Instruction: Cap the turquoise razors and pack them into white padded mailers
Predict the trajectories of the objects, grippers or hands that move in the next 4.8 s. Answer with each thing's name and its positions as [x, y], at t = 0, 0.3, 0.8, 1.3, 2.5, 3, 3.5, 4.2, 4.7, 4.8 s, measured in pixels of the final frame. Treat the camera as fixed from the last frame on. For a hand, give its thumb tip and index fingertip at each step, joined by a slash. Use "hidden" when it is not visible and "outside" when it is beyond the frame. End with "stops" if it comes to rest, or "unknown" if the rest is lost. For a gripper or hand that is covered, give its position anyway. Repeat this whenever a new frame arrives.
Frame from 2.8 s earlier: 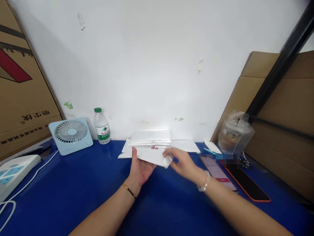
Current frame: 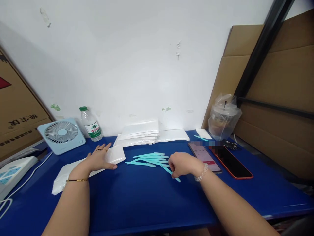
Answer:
bunch of turquoise razors: [152, 160] [158, 162] [155, 163] [153, 165] stops
left hand: [121, 163]/[120, 147] [153, 160]/[154, 152] [145, 155]/[147, 153] [149, 156]/[149, 158] [149, 153]/[149, 152] [150, 154]/[150, 156] [154, 158]/[154, 159] [154, 158]/[152, 157] [149, 154]/[148, 153] [151, 158]/[150, 156]
right hand: [177, 178]/[177, 175] [185, 177]/[181, 176] [171, 155]/[169, 153] [165, 155]/[166, 155] [172, 152]/[173, 151] [169, 152]/[170, 152] [168, 160]/[170, 159] [170, 164]/[172, 161] [168, 152]/[170, 151] [167, 161]/[168, 158]

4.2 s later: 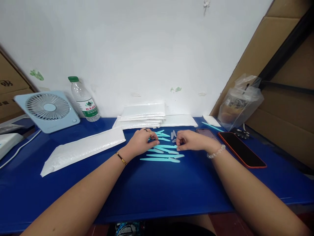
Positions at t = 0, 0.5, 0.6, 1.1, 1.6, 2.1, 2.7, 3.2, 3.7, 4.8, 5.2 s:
bunch of turquoise razors: [163, 151] [163, 151] [163, 151] [163, 151] [163, 151] [163, 151] [163, 151] [163, 151] [160, 140] [163, 153] [163, 153]
turquoise razor: hidden hidden hidden hidden hidden hidden hidden hidden hidden [157, 148] [157, 130]
clear plastic razor cap: hidden hidden hidden hidden hidden hidden hidden hidden hidden [173, 137] [171, 127]
left hand: [159, 142]/[157, 141] [153, 138]/[152, 137] [156, 142]/[154, 140] [153, 136]/[151, 137] [159, 147]/[155, 147] [162, 147]/[158, 144] [157, 142]/[154, 140] [161, 153]/[156, 153] [162, 154]/[161, 130] [161, 146]/[158, 148] [152, 132]/[152, 137]
right hand: [177, 149]/[179, 147] [176, 137]/[177, 136] [174, 146]/[175, 143] [176, 135]/[178, 135] [164, 148]/[166, 148] [177, 155]/[177, 153] [175, 140]/[178, 139] [173, 155]/[176, 153] [176, 132]/[171, 127] [174, 136]/[174, 136] [175, 130]/[174, 129]

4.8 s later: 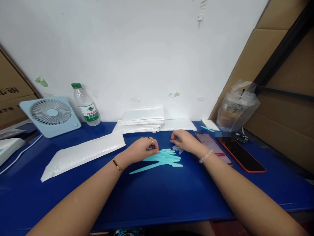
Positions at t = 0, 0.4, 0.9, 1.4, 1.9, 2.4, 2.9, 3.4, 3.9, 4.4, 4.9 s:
turquoise razor: [156, 153] [157, 134] [156, 136] [156, 135] [155, 137] [157, 141] hidden hidden hidden hidden hidden
clear plastic razor cap: [172, 141] [170, 131] [171, 135] [171, 132] [166, 136] hidden hidden hidden hidden hidden hidden
left hand: [160, 151]/[157, 152] [152, 136]/[151, 141] [151, 139]/[150, 137] [151, 137]/[151, 137] [153, 139]/[153, 139] [162, 161]/[161, 156] [155, 142]/[152, 143] [155, 142]/[152, 143] [148, 138]/[147, 139] [160, 152]/[155, 153] [157, 147]/[153, 149]
right hand: [173, 140]/[173, 140] [174, 134]/[173, 133] [174, 135]/[173, 132] [174, 135]/[174, 133] [170, 138]/[168, 137] [185, 153]/[181, 150] [181, 144]/[179, 145] [175, 144]/[172, 144] [176, 144]/[175, 143] [178, 145]/[178, 146] [177, 144]/[178, 145]

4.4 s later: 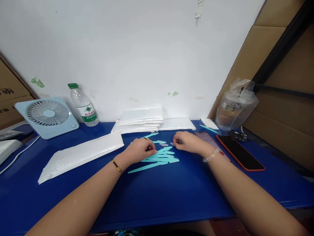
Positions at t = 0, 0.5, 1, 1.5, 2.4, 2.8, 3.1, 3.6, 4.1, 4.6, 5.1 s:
left hand: [159, 152]/[154, 153] [156, 147]/[152, 149] [154, 142]/[152, 143] [150, 142]/[152, 140] [155, 148]/[152, 149] [153, 145]/[149, 147] [154, 145]/[151, 146] [154, 144]/[150, 145] [158, 155]/[156, 152] [155, 152]/[154, 151] [153, 145]/[151, 149]
right hand: [177, 144]/[177, 146] [176, 144]/[177, 145] [170, 139]/[169, 141] [169, 146]/[171, 147] [173, 147]/[174, 147] [176, 145]/[176, 145] [173, 144]/[174, 145] [172, 142]/[172, 143] [179, 142]/[179, 143] [176, 144]/[175, 143] [174, 145]/[172, 146]

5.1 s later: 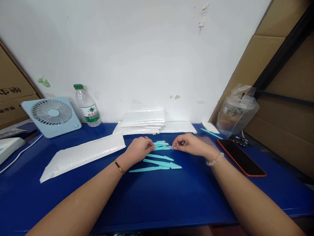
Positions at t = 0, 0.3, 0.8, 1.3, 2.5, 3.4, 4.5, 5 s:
left hand: [154, 148]/[152, 151] [154, 147]/[152, 150] [154, 146]/[152, 147] [157, 155]/[155, 156] [161, 168]/[160, 163] [153, 138]/[152, 145] [156, 148]/[155, 146] [161, 158]/[157, 157]
right hand: [176, 148]/[173, 149] [175, 148]/[173, 149] [182, 137]/[179, 138] [177, 141]/[179, 142] [185, 148]/[186, 148] [180, 129]/[180, 129] [190, 137]/[186, 135] [182, 139]/[181, 138]

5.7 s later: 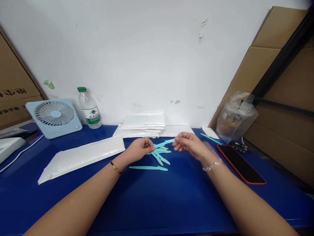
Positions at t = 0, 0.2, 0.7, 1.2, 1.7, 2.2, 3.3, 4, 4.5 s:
white padded mailer: [81, 158] [81, 158] [81, 158] [81, 158] [81, 158] [81, 158] [81, 158] [81, 158] [97, 140]
bunch of turquoise razors: [159, 153] [159, 153] [159, 153] [159, 153] [159, 153] [157, 154] [168, 135] [181, 142] [176, 139]
turquoise razor: [149, 168] [149, 168] [155, 168] [156, 146] [155, 149] hidden hidden hidden hidden
left hand: [157, 149]/[153, 149] [156, 150]/[153, 150] [154, 169]/[152, 165] [155, 151]/[152, 151] [156, 151]/[153, 151] [153, 158]/[152, 153] [163, 131]/[153, 115] [152, 160]/[152, 123] [111, 129]/[110, 117]
right hand: [175, 139]/[176, 141] [174, 140]/[174, 143] [191, 151]/[191, 150] [174, 140]/[175, 141] [167, 146]/[168, 147] [161, 161]/[158, 150] [162, 143]/[161, 143] [164, 144]/[162, 143] [165, 145]/[164, 145]

